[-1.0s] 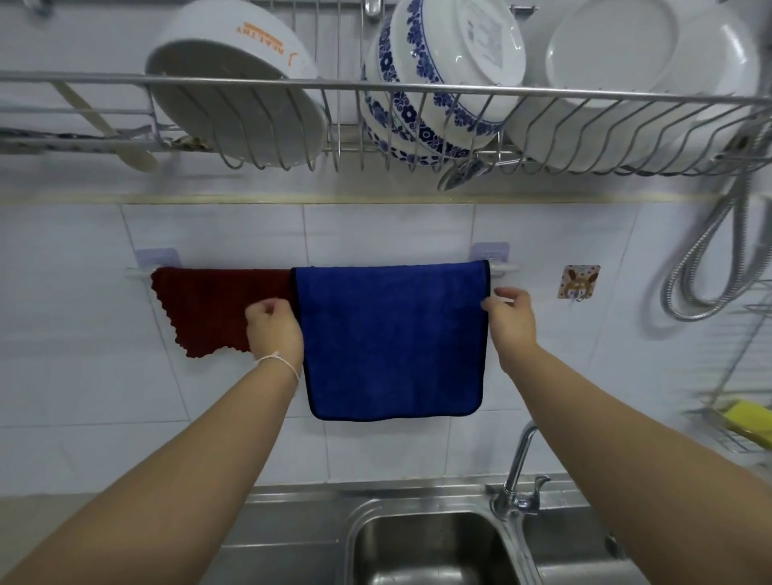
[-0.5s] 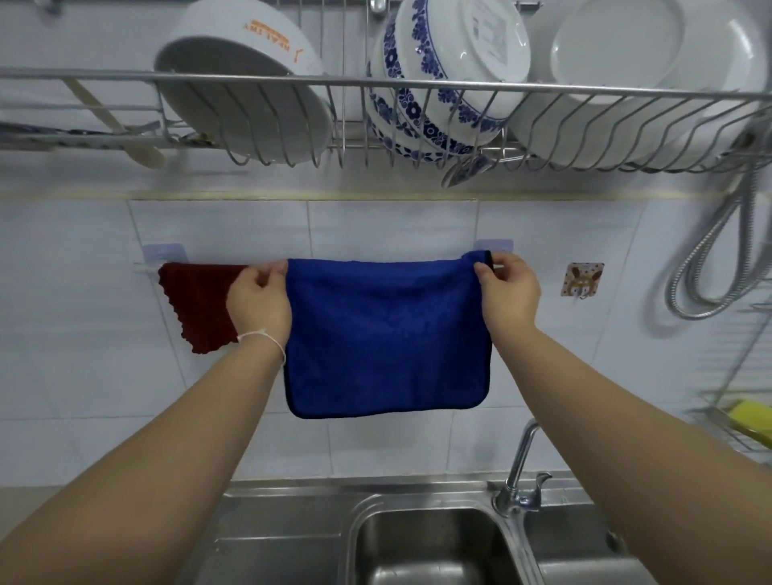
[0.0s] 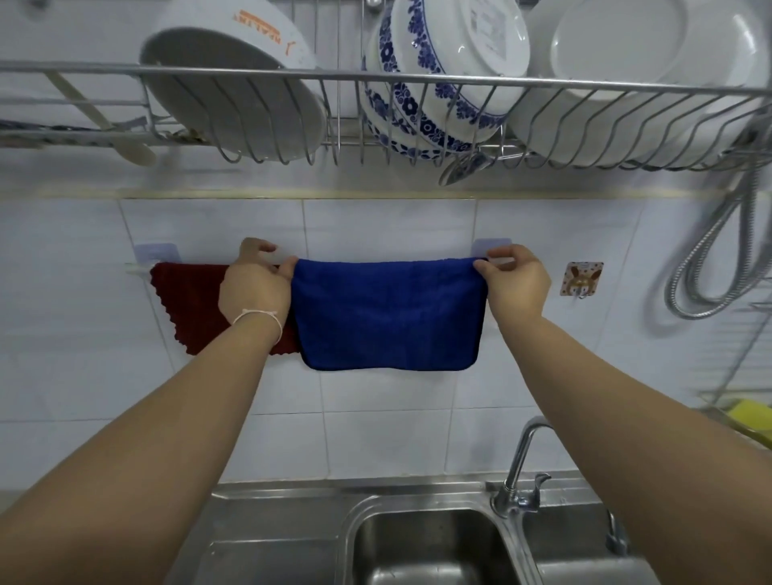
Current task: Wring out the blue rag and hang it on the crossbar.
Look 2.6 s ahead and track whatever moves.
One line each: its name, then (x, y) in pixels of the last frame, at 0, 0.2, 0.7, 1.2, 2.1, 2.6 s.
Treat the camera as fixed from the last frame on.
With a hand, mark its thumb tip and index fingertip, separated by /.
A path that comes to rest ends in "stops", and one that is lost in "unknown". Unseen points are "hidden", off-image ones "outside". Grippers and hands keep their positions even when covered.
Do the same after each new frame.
blue rag with black trim: (388, 315) (384, 326) (384, 330) (389, 318) stops
left hand: (287, 252)/(271, 251) (283, 281)/(270, 289) (280, 272)/(279, 283) (348, 292)/(336, 247) (291, 281)/(287, 287) (295, 291)/(290, 295)
right hand: (482, 259)/(491, 257) (490, 278)/(512, 268) (492, 275)/(491, 274) (467, 281)/(462, 244) (499, 275)/(492, 287) (494, 276)/(488, 288)

